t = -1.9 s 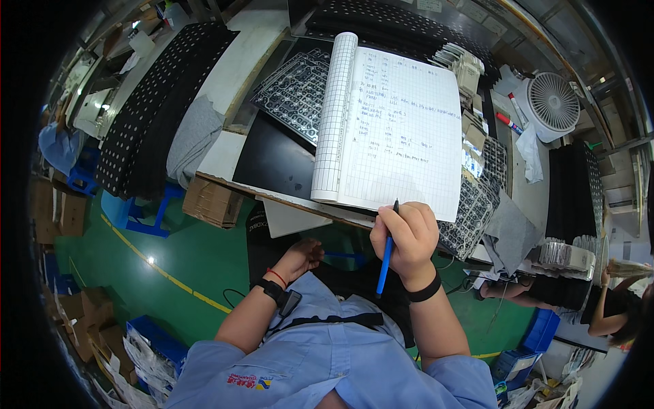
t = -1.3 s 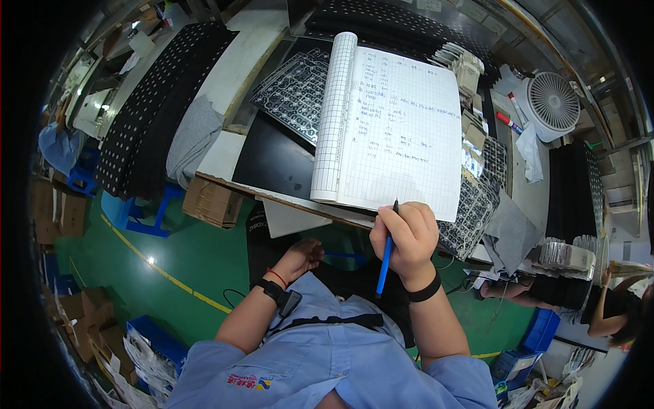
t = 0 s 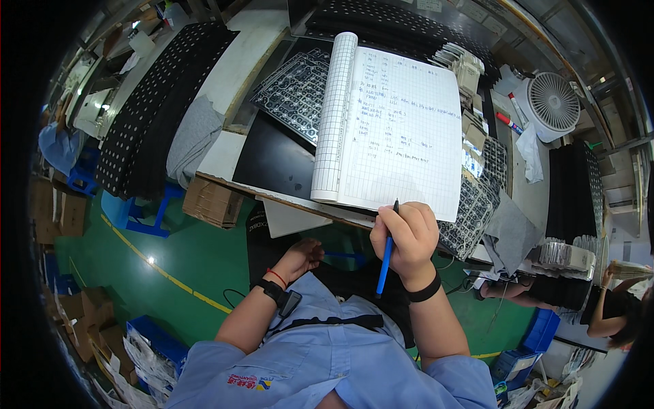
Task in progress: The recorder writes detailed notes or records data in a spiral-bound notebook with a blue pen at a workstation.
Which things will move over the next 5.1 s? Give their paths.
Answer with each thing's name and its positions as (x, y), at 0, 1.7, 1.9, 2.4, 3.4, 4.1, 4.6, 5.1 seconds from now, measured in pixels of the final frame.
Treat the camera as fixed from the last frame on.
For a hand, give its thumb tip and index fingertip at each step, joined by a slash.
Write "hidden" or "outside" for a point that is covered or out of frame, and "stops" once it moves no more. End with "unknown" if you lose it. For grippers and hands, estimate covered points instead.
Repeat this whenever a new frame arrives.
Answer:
left hand: (314, 241)/(318, 244) (280, 227)/(281, 215) (275, 230)/(283, 221) (271, 227)/(285, 223) (276, 226)/(288, 224) (277, 228)/(287, 227) stops

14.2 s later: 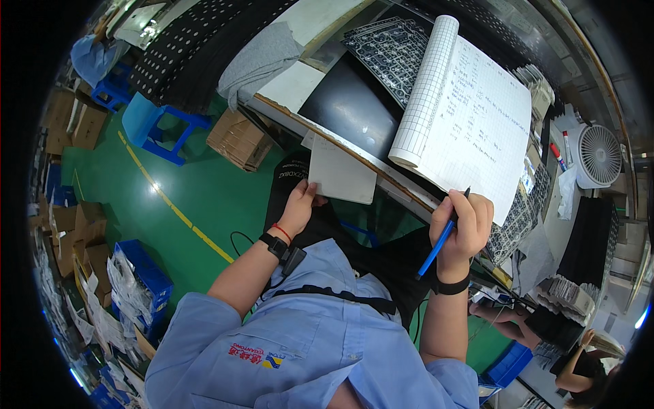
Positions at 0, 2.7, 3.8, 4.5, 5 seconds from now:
blue pen: hidden (443, 237) (530, 166) (506, 165) (505, 163)

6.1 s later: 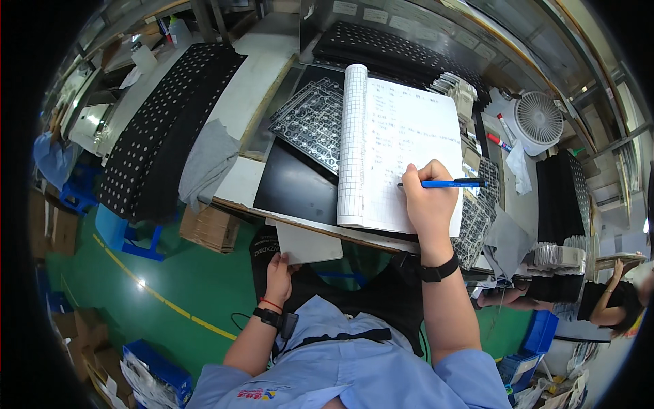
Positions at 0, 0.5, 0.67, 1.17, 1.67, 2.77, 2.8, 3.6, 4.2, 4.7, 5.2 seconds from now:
blue pen: hidden (442, 184) (442, 185) (441, 184) (441, 184) (453, 191) (456, 193) (436, 298) (420, 291) (441, 296) (420, 302)
open grid-paper notebook: (399, 151) (399, 151) (399, 151) (399, 151) (399, 151) (399, 151) (399, 151) (399, 151) (399, 151) (400, 155) (244, 105)
small white paper pad: (309, 243) (308, 245) (308, 244) (307, 245) (308, 245) (308, 242) (308, 241) (305, 234) (300, 266) stops
left hand: (283, 251)/(293, 252) (284, 253)/(291, 251) (284, 253)/(292, 251) (283, 253)/(291, 253) (284, 252)/(292, 254) (285, 253)/(292, 251) (285, 253)/(292, 251) (282, 248)/(290, 246) (326, 237)/(304, 200) (360, 200)/(347, 182) (134, 140)/(150, 120)

